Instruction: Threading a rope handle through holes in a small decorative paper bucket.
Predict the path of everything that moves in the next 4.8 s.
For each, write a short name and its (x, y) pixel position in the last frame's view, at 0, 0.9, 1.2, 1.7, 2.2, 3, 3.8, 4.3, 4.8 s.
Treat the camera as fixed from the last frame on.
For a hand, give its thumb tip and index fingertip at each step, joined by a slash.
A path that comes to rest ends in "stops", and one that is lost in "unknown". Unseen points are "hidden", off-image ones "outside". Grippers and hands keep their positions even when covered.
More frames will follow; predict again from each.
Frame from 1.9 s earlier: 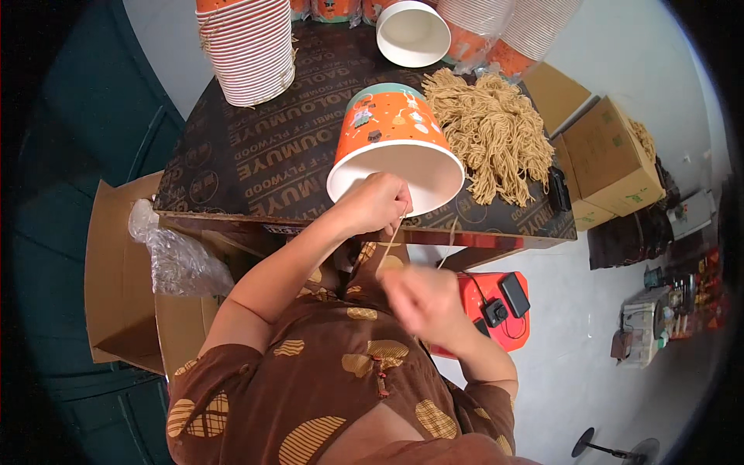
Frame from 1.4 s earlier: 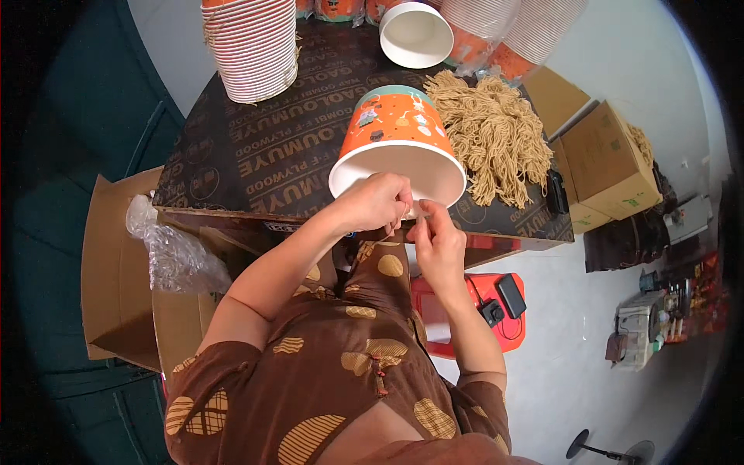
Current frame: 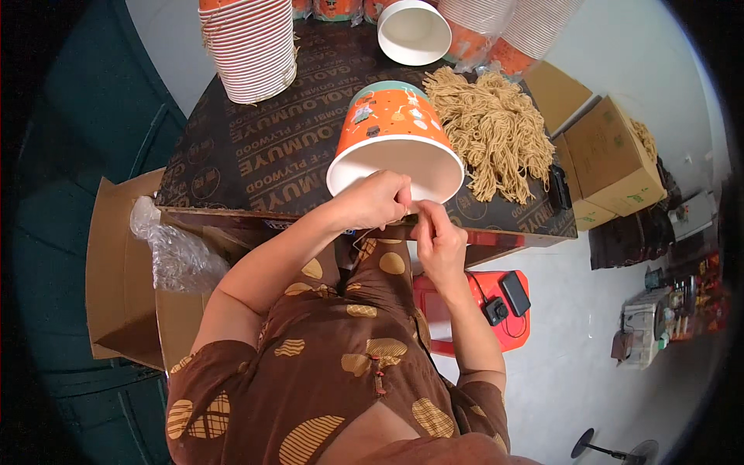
tan rope handle: (370, 232) (410, 211) hidden hidden hidden (399, 221) (403, 224) (400, 221) (402, 217)
right hand: (420, 216)/(417, 206) (419, 221)/(417, 210) (418, 221)/(416, 212) (418, 224)/(415, 213) (415, 217)/(416, 200) (404, 222)/(404, 215) (398, 228)/(405, 217) (402, 225)/(406, 220) (403, 223)/(406, 221)

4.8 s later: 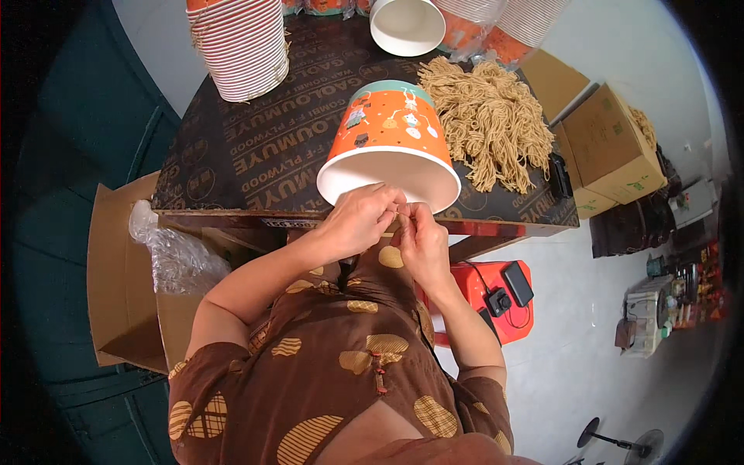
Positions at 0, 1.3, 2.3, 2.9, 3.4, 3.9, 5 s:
orange decorated paper bucket: (389, 148) (383, 146) (387, 149) (397, 147) (400, 147) (406, 155) (411, 148)
left hand: (393, 211)/(397, 201) (393, 214)/(395, 209) (384, 205)/(389, 196) (391, 205)/(387, 204) (403, 209)/(398, 210) (396, 201)/(392, 200) (402, 194)/(397, 190)
right hand: (402, 216)/(405, 213) (405, 217)/(404, 207) (408, 232)/(409, 231) (418, 222)/(418, 204) (418, 215)/(421, 209) (415, 232)/(419, 218) (408, 226)/(411, 225)

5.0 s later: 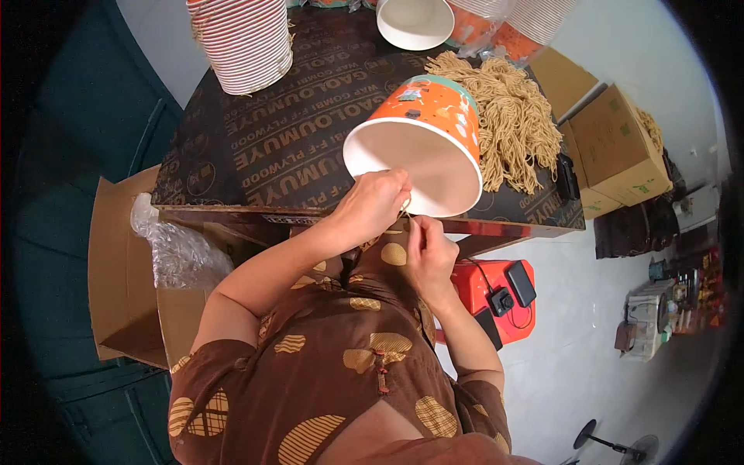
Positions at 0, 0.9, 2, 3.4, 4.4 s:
right hand: (412, 224)/(415, 223) (376, 231)/(369, 235) (429, 230)/(436, 226) (407, 227)/(421, 212) (409, 226)/(417, 220)

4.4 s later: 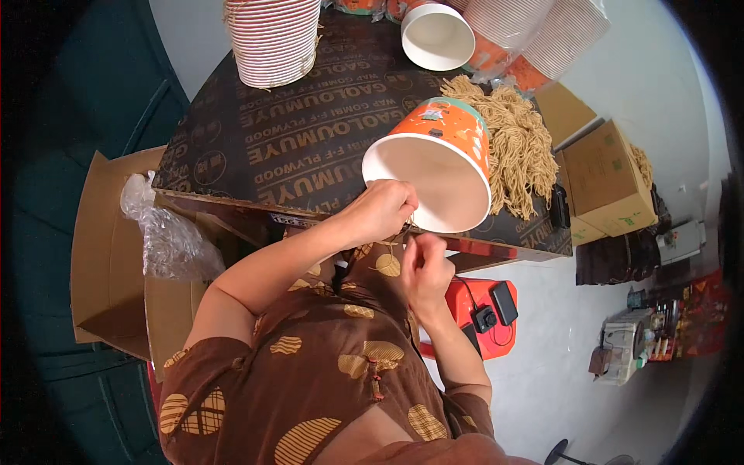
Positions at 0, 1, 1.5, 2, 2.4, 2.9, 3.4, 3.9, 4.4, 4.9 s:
orange decorated paper bucket: (430, 163) (431, 163) (429, 162) (430, 163) (430, 163) (432, 162) (439, 158) (434, 158) (438, 160) (418, 153)
tan rope handle: (407, 229) (410, 221) (410, 223) (408, 225) (406, 225) (393, 247) (403, 239) (407, 235) (408, 236) (403, 229)
left hand: (409, 205)/(409, 207) (408, 205)/(407, 207) (409, 204)/(407, 207) (408, 206)/(407, 207) (408, 206)/(408, 207) (409, 206)/(409, 209) (410, 207)/(413, 200) (400, 211)/(402, 209) (404, 220)/(405, 212) (397, 216)/(394, 215)
right hand: (412, 239)/(420, 235) (411, 234)/(417, 215) (402, 249)/(418, 221) (405, 238)/(418, 214) (411, 229)/(416, 214) (410, 219)/(414, 212) (417, 213)/(410, 215) (415, 215)/(408, 218) (415, 215)/(408, 220) (404, 249)/(409, 246)

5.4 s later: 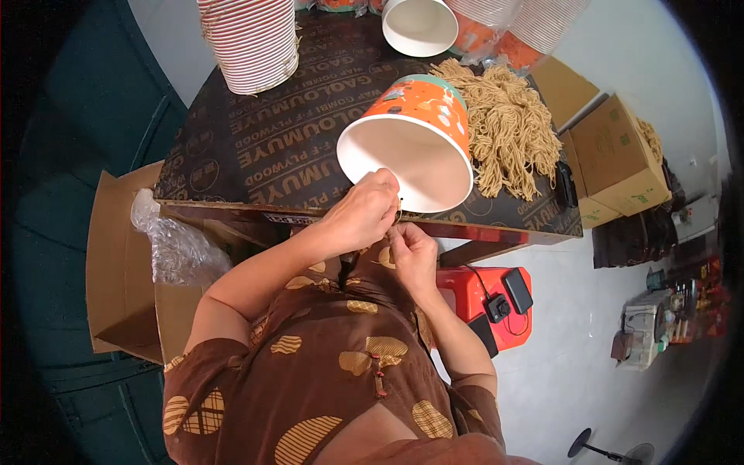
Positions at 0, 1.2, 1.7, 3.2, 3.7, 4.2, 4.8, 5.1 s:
orange decorated paper bucket: (409, 143) (411, 145) (408, 144) (406, 146) (415, 148) (437, 145) stops
tan rope handle: (399, 215) (398, 215) (408, 220) (402, 231) (424, 221) (421, 205) (441, 220) (439, 220)
left hand: (390, 206)/(386, 208) (390, 209)/(385, 212) (388, 207)/(384, 210) (385, 197)/(384, 199) (391, 196)/(398, 192) (490, 317)/(515, 339) unknown
right hand: (389, 230)/(389, 236) (396, 225)/(406, 221) (416, 234)/(423, 233) (413, 252)/(411, 249) (446, 231)/(450, 219) (459, 191)/(458, 200) (467, 188)/(461, 198) (465, 188)/(460, 198)

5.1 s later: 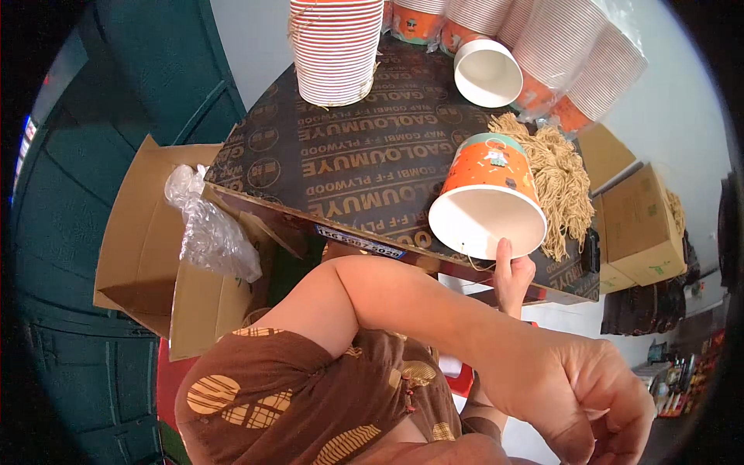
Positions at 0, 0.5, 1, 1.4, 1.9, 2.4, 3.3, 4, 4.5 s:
right hand: (505, 239)/(498, 248) (504, 240)/(498, 248) (504, 240)/(497, 249) (503, 240)/(497, 247) (503, 239)/(498, 245) (500, 235)/(498, 240) (502, 235)/(500, 238) (500, 235)/(498, 240) (524, 245)/(528, 234)

